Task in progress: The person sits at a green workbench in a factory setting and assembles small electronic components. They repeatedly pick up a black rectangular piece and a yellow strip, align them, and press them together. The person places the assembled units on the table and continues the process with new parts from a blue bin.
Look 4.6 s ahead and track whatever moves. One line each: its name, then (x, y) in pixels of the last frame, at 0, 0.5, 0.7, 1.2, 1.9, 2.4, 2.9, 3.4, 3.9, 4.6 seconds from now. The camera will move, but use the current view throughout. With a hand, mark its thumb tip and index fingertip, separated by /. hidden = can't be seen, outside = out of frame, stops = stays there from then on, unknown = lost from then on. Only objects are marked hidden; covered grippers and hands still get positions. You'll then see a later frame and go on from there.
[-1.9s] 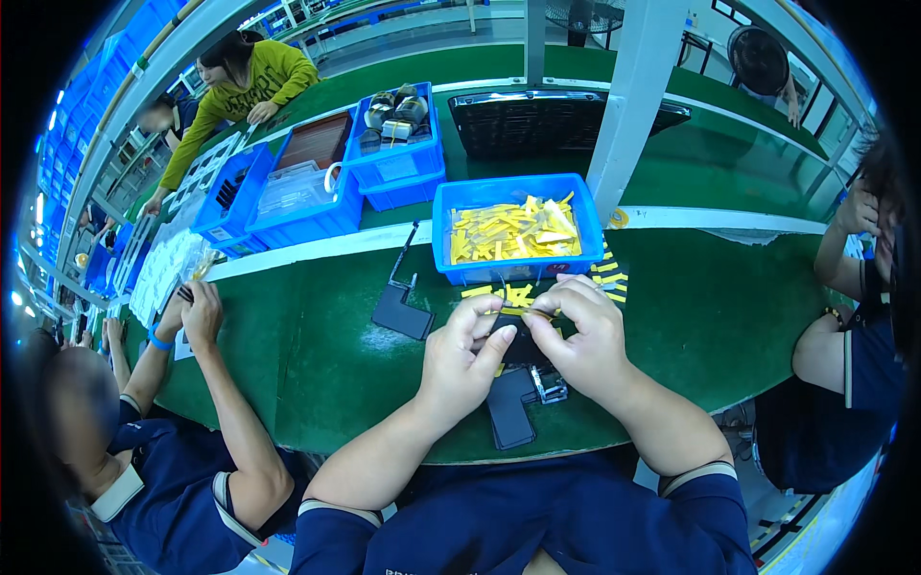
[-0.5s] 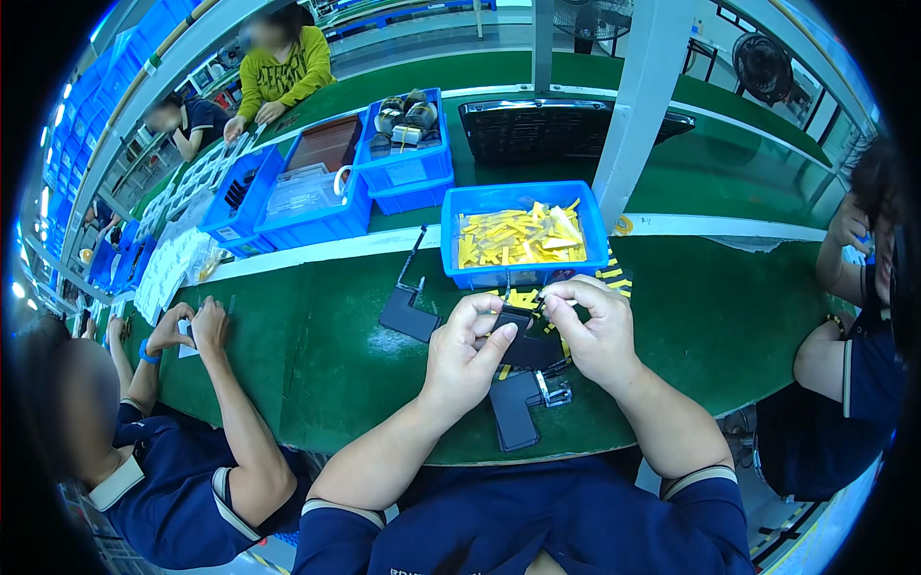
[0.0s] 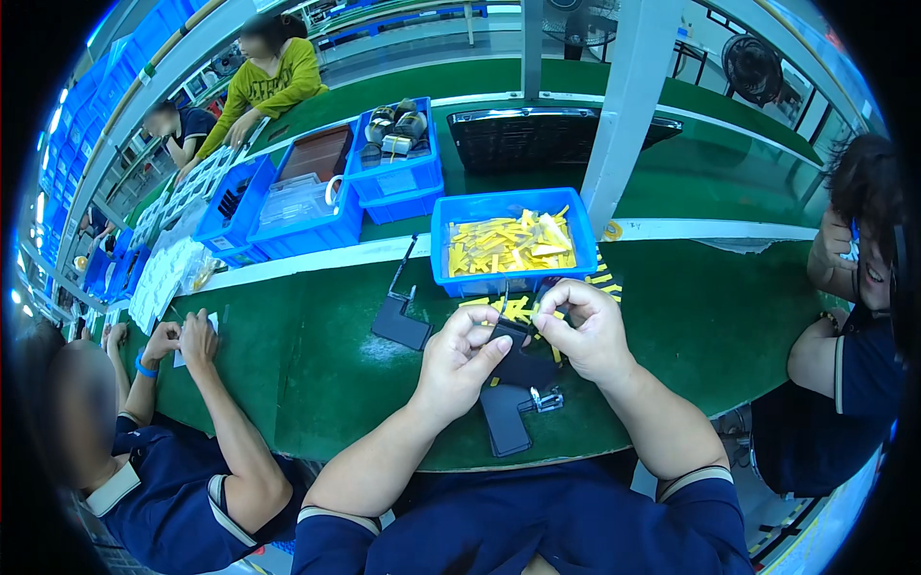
black L-shaped battery with flex cable: (518, 359) (511, 368) (507, 357) (406, 325) (397, 324) stops
black L-shaped battery with flex cable: (504, 415) (504, 415) (504, 415) (504, 415) (504, 415) (508, 407) (511, 371) stops
left hand: (504, 342)/(499, 319) (500, 342)/(496, 318) (496, 337)/(493, 314) (406, 287)/(391, 259) (480, 334)/(476, 317) (524, 399)/(521, 358) (514, 344)/(518, 333) (512, 345)/(516, 332) stops
right hand: (535, 319)/(541, 319) (533, 326)/(522, 316) (528, 319)/(519, 304) (542, 328)/(519, 270) (541, 303)/(541, 298) (543, 310)/(541, 301) (531, 330)/(529, 320) stops

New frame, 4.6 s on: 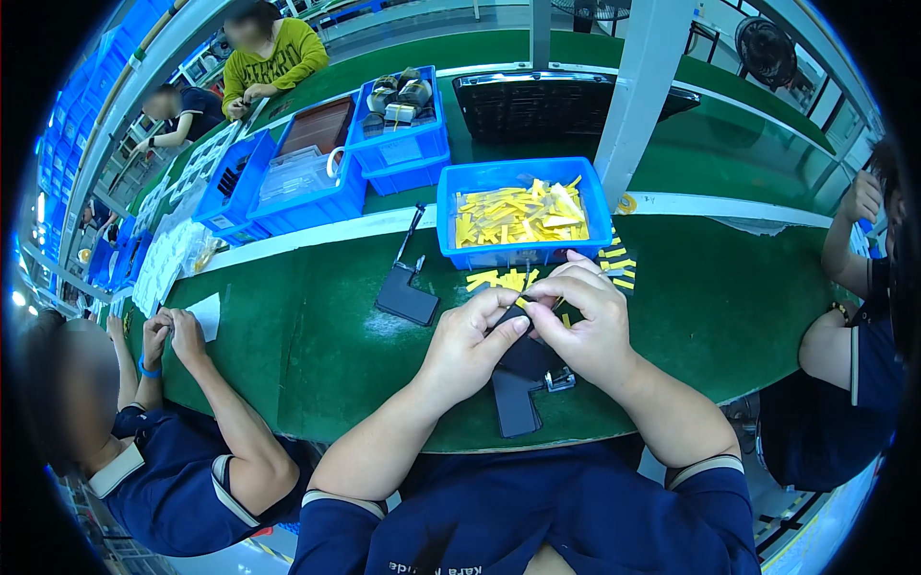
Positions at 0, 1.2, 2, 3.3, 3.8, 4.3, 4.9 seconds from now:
black L-shaped battery with flex cable: (524, 346) (525, 330) (525, 327) (528, 328) (508, 312) (520, 321) (521, 321)
left hand: (521, 322)/(522, 302) (518, 319)/(503, 289) (509, 311)/(502, 281) (512, 313)/(507, 283) (497, 297)/(488, 275) (509, 307)/(500, 281) (510, 309)/(502, 282)
right hand: (533, 306)/(538, 298) (534, 317)/(538, 311) (559, 296)/(563, 292) (543, 296)/(547, 293) (566, 274)/(571, 273) (554, 279)/(556, 263) (552, 278)/(541, 270)

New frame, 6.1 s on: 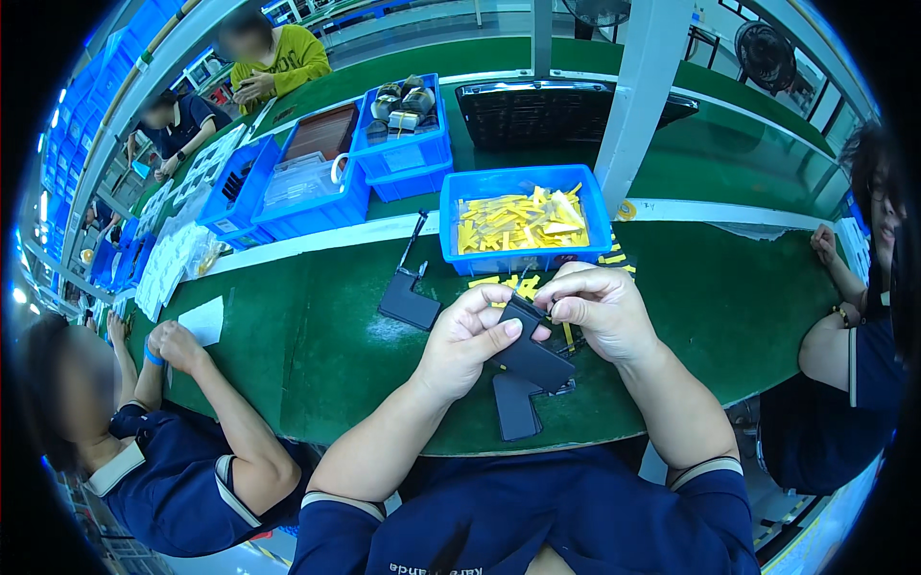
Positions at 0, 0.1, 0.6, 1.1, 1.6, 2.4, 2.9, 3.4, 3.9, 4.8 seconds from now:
black L-shaped battery with flex cable: (528, 354) (528, 352) (528, 347) (520, 337) (525, 352) (526, 352) (525, 345) (525, 327) (522, 335) (517, 368)
left hand: (516, 325)/(515, 296) (516, 324)/(514, 297) (525, 330)/(515, 306) (511, 318)/(509, 298) (514, 333)/(515, 310) (521, 338)/(516, 315) (530, 333)/(519, 317) (508, 305)/(511, 304) (513, 317)/(509, 310) (517, 348)/(517, 342)
right hand: (552, 310)/(539, 294) (552, 305)/(541, 289) (546, 315)/(545, 304) (547, 309)/(537, 301) (536, 318)/(537, 311) (548, 324)/(549, 318) (545, 322)/(548, 316) (534, 315)/(540, 307) (531, 328)/(536, 319) (529, 354)/(539, 344)

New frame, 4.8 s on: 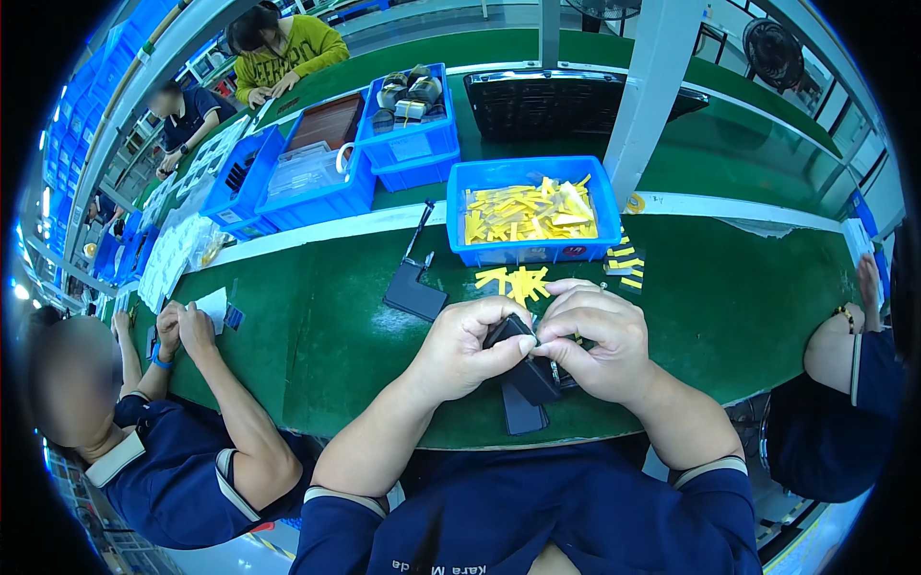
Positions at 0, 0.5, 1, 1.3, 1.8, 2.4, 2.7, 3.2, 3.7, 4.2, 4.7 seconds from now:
black L-shaped battery with flex cable: (524, 361) (520, 346) (534, 330) (532, 318) (535, 320) stops
left hand: (524, 340)/(525, 334) (523, 323)/(519, 299) (529, 318)/(523, 293) (511, 306)/(510, 300) (512, 301)/(509, 297) (514, 304)/(508, 293) (515, 307)/(512, 301) (522, 312)/(519, 303) stops
right hand: (536, 347)/(547, 337) (541, 331)/(543, 311) (541, 309)/(538, 300) (534, 300)/(534, 290) (537, 294)/(533, 286) (542, 294)/(537, 287) (539, 297)/(536, 290) (543, 293)/(541, 289) (544, 294)/(542, 287) (542, 302)/(543, 294) (540, 304)/(537, 292)

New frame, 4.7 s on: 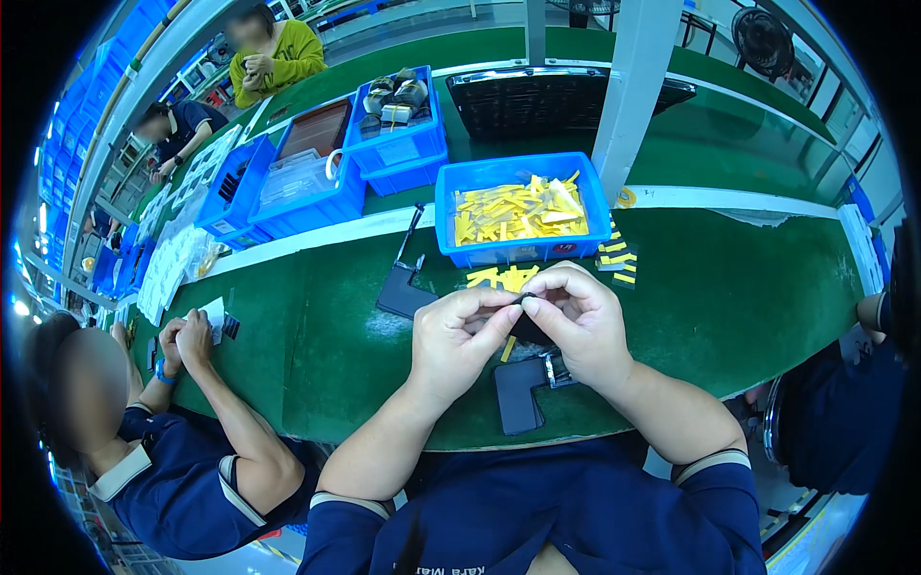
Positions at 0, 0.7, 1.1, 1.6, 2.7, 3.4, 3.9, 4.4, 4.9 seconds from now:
black L-shaped battery with flex cable: (528, 323) (528, 324) (529, 319) (525, 320) (514, 325) (512, 337) (512, 330) (503, 329) (499, 320)
left hand: (512, 310)/(511, 297) (514, 316)/(509, 304) (508, 316)/(507, 302) (501, 309)/(503, 297) (489, 302)/(493, 297) (491, 315)/(489, 307) (491, 309)/(493, 299) (488, 304)/(488, 296) (478, 298)/(479, 290)
right hand: (530, 303)/(527, 291) (531, 308)/(525, 297) (539, 302)/(536, 290) (537, 307)/(536, 291) (541, 310)/(539, 293) (532, 322)/(531, 307) (539, 310)/(536, 295) (530, 309)/(526, 290) (531, 295)/(526, 288)

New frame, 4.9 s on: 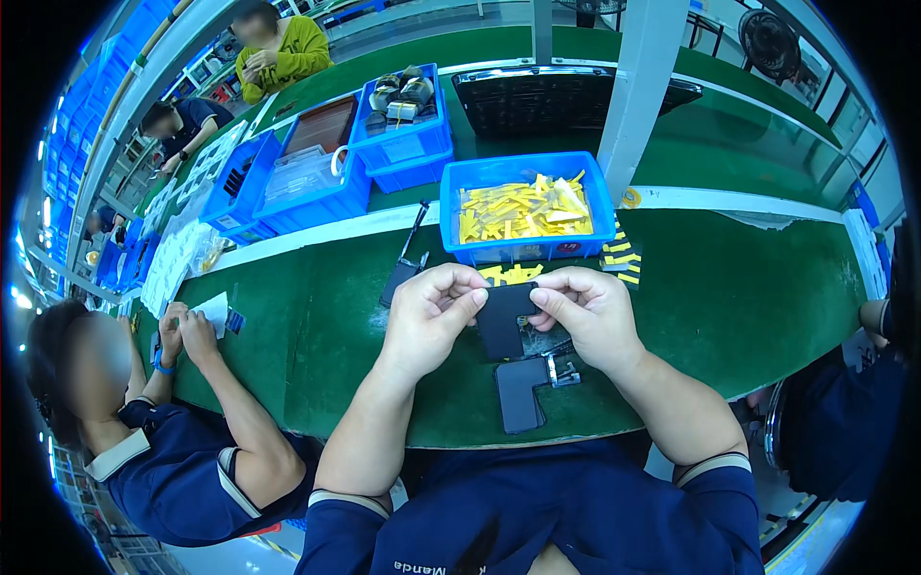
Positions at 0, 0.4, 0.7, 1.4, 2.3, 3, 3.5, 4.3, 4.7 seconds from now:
black L-shaped battery with flex cable: (394, 285) (394, 285) (394, 285) hidden (408, 287) (517, 331) (514, 336) (522, 349) (527, 348)
black L-shaped battery with flex cable: (502, 318) (428, 275) (336, 278) stops
black tape strip with yellow backing: hidden hidden hidden (621, 232) (631, 195) (533, 286) (533, 292) (534, 311) (534, 303)
left hand: (481, 295)/(482, 288) (403, 253)/(406, 245) (317, 265)/(319, 263) (482, 277)/(479, 258) (428, 307)/(389, 264) (518, 314)/(511, 293) (516, 314)/(508, 295) (521, 335)/(518, 308) (525, 333)/(518, 303)
right hand: (535, 294)/(529, 287) (534, 288)/(526, 274) (543, 282)/(538, 267) (621, 242)/(637, 246) (631, 209)/(640, 211) (544, 298)/(543, 288) (543, 294)/(536, 293) (549, 316)/(548, 309) (552, 316)/(556, 310)

